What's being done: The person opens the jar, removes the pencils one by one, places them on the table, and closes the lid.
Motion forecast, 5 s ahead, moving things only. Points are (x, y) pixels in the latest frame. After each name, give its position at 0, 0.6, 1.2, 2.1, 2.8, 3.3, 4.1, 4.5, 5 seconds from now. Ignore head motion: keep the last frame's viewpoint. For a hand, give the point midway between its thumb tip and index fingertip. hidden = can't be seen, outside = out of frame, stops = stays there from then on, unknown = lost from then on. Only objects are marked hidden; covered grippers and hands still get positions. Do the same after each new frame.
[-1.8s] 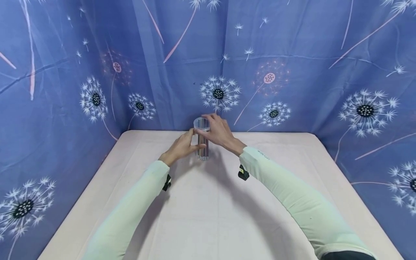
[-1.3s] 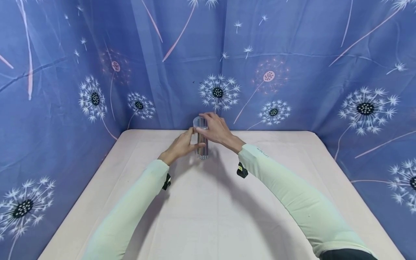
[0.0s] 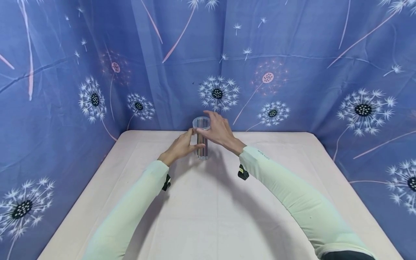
clear round plastic lid: (202, 123) (201, 123) (202, 120) (214, 120) (221, 126) (221, 140) (219, 156) stops
right hand: (202, 121) (202, 121) (202, 120) (214, 118) (221, 125) (222, 140) (220, 153) (220, 154) (221, 151)

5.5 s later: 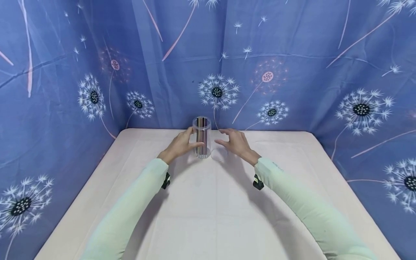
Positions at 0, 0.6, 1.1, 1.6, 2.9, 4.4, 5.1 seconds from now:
black pencil: hidden hidden hidden hidden (201, 136) (208, 112) (215, 101)
right hand: (220, 135) (215, 118) (205, 117) (200, 119) (202, 118) (214, 89) (224, 77)

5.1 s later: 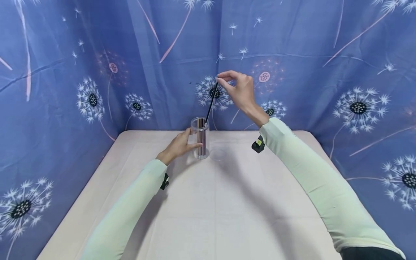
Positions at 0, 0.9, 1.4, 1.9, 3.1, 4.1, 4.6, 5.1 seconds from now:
black pencil: (212, 102) (227, 126) (228, 145) (227, 153) (227, 163) stops
right hand: (220, 78) (230, 101) (230, 121) (230, 132) (228, 144) (228, 145) (229, 137) (223, 124)

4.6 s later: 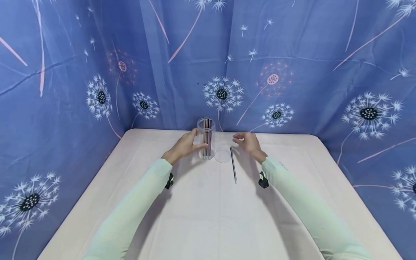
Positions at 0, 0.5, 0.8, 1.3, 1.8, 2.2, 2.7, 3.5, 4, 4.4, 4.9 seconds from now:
tan pencil: hidden hidden hidden hidden hidden hidden (204, 138) (207, 133) (208, 127) (210, 122) (212, 118)
right hand: (235, 138) (229, 125) (224, 119) (213, 115) (205, 120) (205, 121) (204, 123) (208, 115) (210, 106) (212, 101) (216, 95)

